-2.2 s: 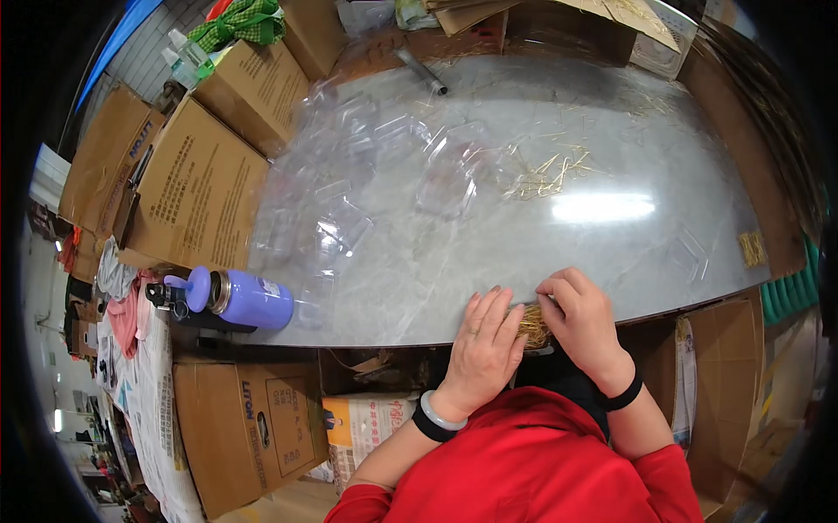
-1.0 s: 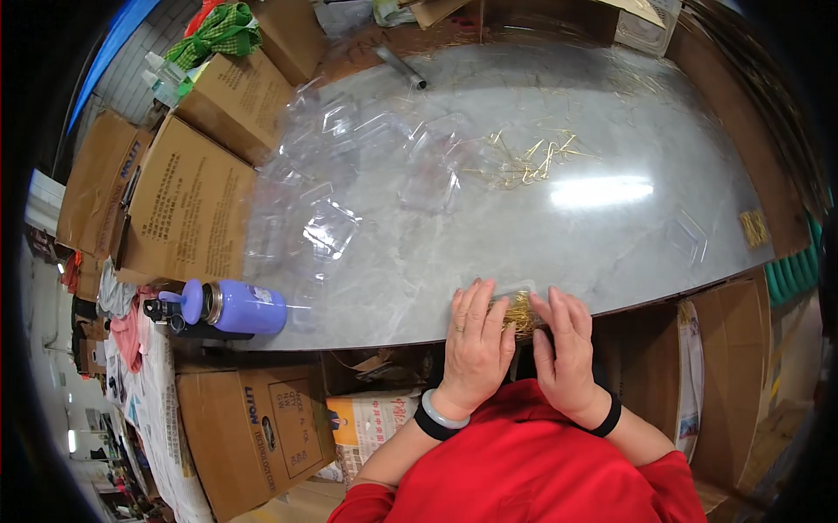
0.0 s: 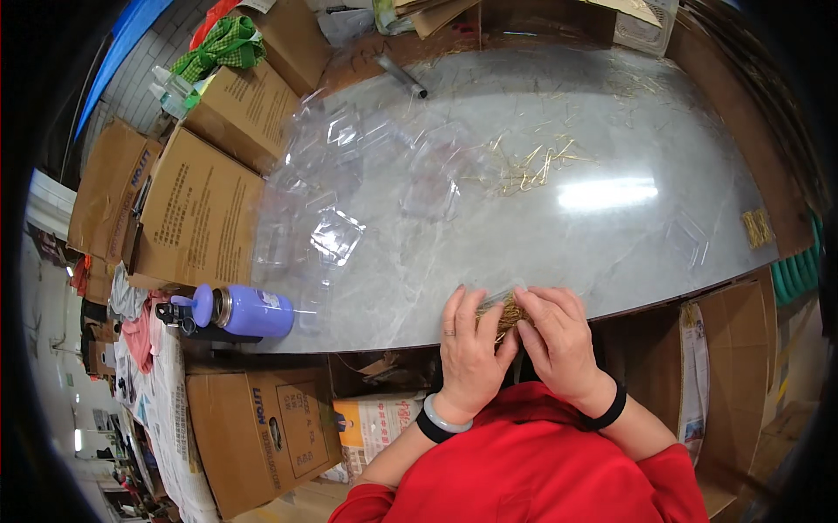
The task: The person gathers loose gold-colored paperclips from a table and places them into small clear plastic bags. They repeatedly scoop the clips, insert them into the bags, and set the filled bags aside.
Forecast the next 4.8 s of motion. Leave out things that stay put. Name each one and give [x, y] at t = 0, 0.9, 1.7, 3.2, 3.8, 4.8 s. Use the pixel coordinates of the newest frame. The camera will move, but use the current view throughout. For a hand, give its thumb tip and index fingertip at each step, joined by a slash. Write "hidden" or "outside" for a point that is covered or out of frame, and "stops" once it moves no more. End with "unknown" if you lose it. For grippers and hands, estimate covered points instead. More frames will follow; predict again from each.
clear plastic pack filled with gold clips: [505, 315] [504, 323] [521, 301] [501, 317] [730, 252] [741, 235]
empty clear plastic pack: [689, 241] [689, 241] [689, 241] [689, 241] [689, 241] [560, 268]
left hand: [510, 330]/[500, 299] [482, 358]/[456, 282] [512, 323]/[511, 280] [512, 364]/[483, 283] [494, 343]/[466, 283] [529, 327]/[531, 274]
right hand: [524, 323]/[521, 288] [504, 343]/[500, 300] [538, 298]/[538, 280] [527, 327]/[509, 292] [725, 262]/[738, 247] [566, 301]/[569, 249]

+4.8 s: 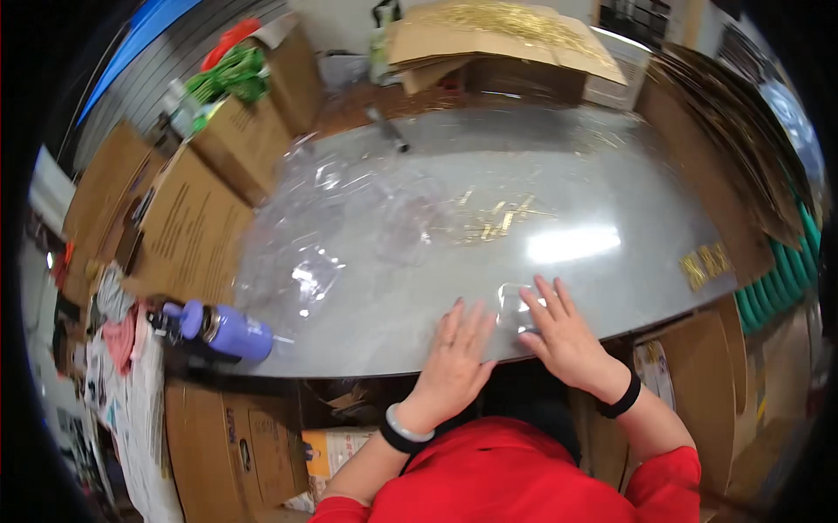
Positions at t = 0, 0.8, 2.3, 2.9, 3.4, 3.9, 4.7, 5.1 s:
empty clear plastic pack: [516, 307] [372, 310] [385, 309] stops
bunch of gold paperclips: [492, 220] [487, 241] [509, 314] [484, 330] [492, 323] [508, 327] [491, 329] [477, 336]
left hand: [490, 361]/[491, 314] [429, 353]/[422, 323] [497, 333]/[496, 302] [464, 352]/[461, 312] [492, 342]/[488, 305] [500, 345]/[502, 308] [485, 343]/[477, 301] [485, 356]/[479, 314]
right hand: [524, 338]/[527, 293] [484, 262]/[473, 232] [516, 334]/[519, 297] [496, 354]/[497, 310] [495, 347]/[499, 311] [524, 329]/[515, 307] [514, 342]/[509, 309] [499, 348]/[487, 317]

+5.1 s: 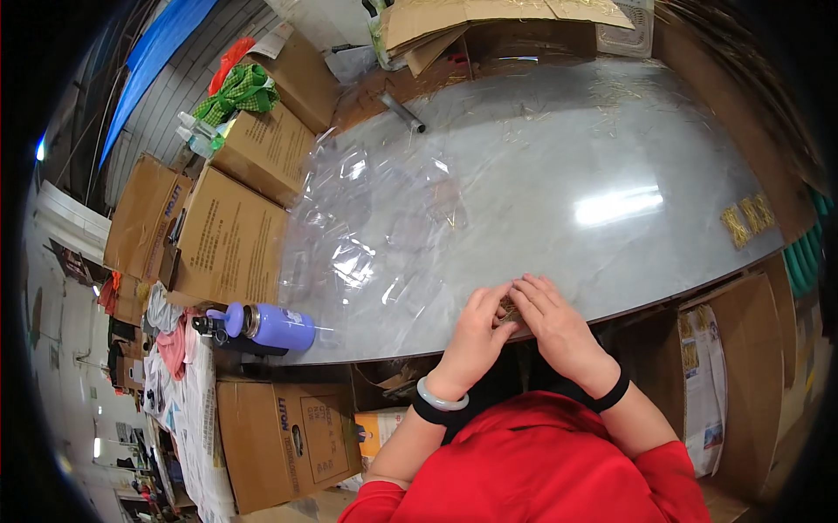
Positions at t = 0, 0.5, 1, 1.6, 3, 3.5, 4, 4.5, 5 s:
bunch of gold paperclips: [507, 310] [537, 304] [535, 317] [531, 329] [544, 310] [546, 309] [549, 312] [543, 314] [533, 310]
scattered gold paperclips: [623, 89] [623, 89] [623, 89] [606, 85] [526, 174] stops
left hand: [517, 330]/[509, 286] [529, 324]/[529, 284] [530, 334]/[523, 302] [523, 340]/[519, 313] [533, 322]/[530, 297] [535, 318]/[533, 295] [535, 321]/[536, 296] [534, 325]/[532, 293] [532, 326]/[516, 283]
right hand: [531, 321]/[516, 289] [569, 269]/[568, 210] [655, 105]/[672, 92] [604, 128]/[614, 108] [599, 225]/[600, 187] [552, 240]/[522, 218] [572, 256]/[569, 225] [577, 282]/[573, 254] [558, 284]/[562, 260]

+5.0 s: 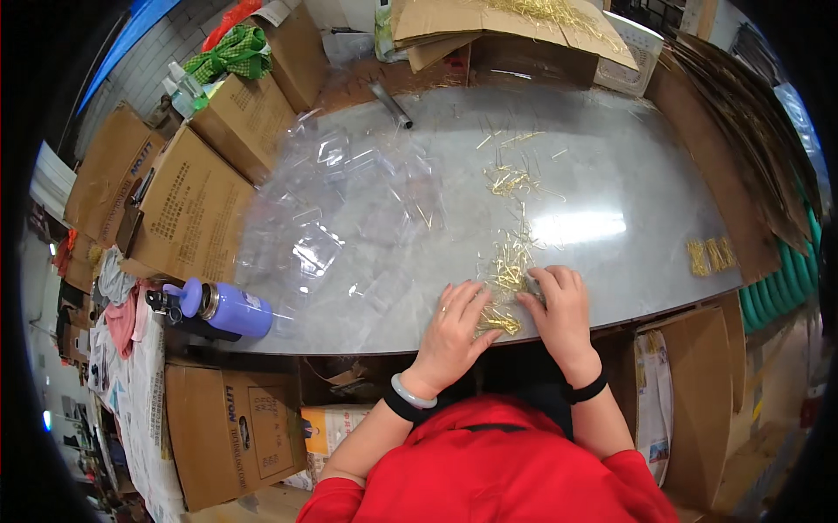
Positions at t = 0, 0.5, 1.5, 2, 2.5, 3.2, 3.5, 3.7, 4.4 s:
left hand: [496, 334]/[485, 290] [494, 330]/[472, 270] [501, 324]/[488, 285] [502, 321]/[486, 285] [500, 324]/[493, 281] [500, 322]/[482, 277] stops
right hand: [525, 296]/[532, 273] [519, 301]/[508, 282] [512, 272]/[491, 256] [536, 248]/[526, 231] [510, 273]/[502, 264] [523, 291]/[505, 277] [530, 278]/[510, 263] [535, 276]/[519, 258] [520, 324]/[526, 274]

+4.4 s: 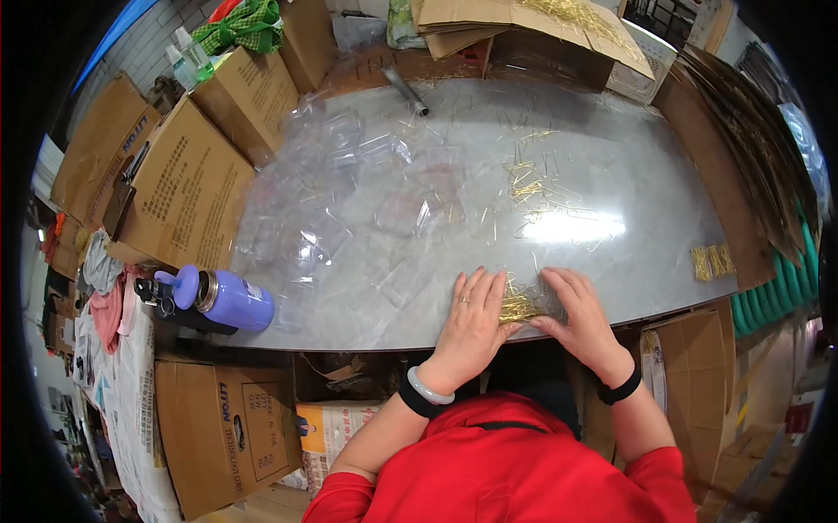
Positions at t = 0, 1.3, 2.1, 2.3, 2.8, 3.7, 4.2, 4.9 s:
bunch of gold paperclips: [517, 306] [506, 303] [530, 302] stops
left hand: [512, 324]/[502, 272] [486, 315]/[489, 274] [492, 322]/[495, 277] [536, 353]/[528, 326] [564, 398]/[561, 365] [547, 393]/[545, 356] [557, 410]/[557, 376] [514, 356]/[506, 308]
right hand: [536, 321]/[546, 272] [505, 329]/[503, 285] [543, 276]/[535, 254] [599, 252]/[594, 243] [566, 260]/[566, 247] [528, 277]/[520, 261] [567, 260]/[565, 247] [546, 319]/[565, 268]

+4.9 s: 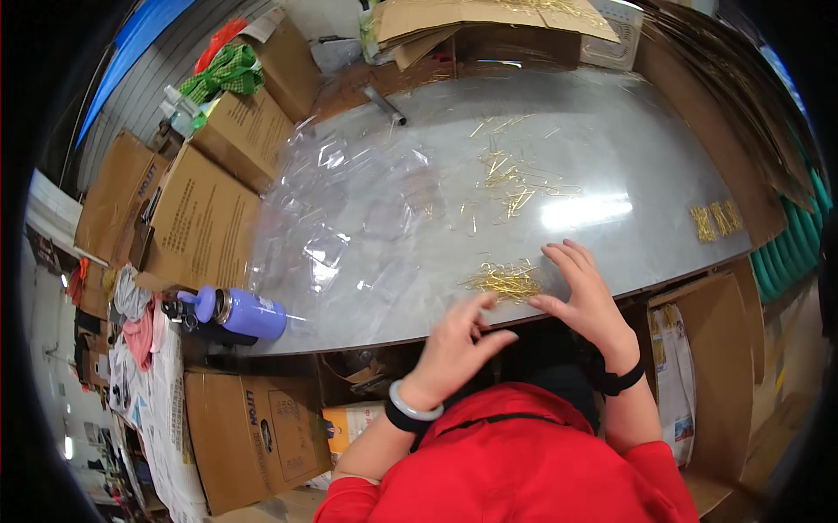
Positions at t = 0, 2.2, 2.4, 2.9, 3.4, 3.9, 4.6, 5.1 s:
bunch of gold paperclips: [505, 281] [494, 291] [510, 288] [505, 281] [502, 283] [483, 293] [473, 291] [477, 290]
left hand: [507, 340]/[493, 295] [497, 326]/[491, 279] [509, 322]/[493, 274] [499, 306]/[492, 270] [499, 306]/[490, 268] [500, 318]/[469, 247] [421, 280]/[458, 230] [453, 266]/[454, 244]
right hand: [535, 301]/[548, 248] [508, 313]/[498, 280] [539, 292]/[534, 256] [522, 305]/[513, 240] [542, 290]/[538, 268] [499, 303]/[483, 274] [506, 299]/[487, 280] [503, 291]/[486, 278]

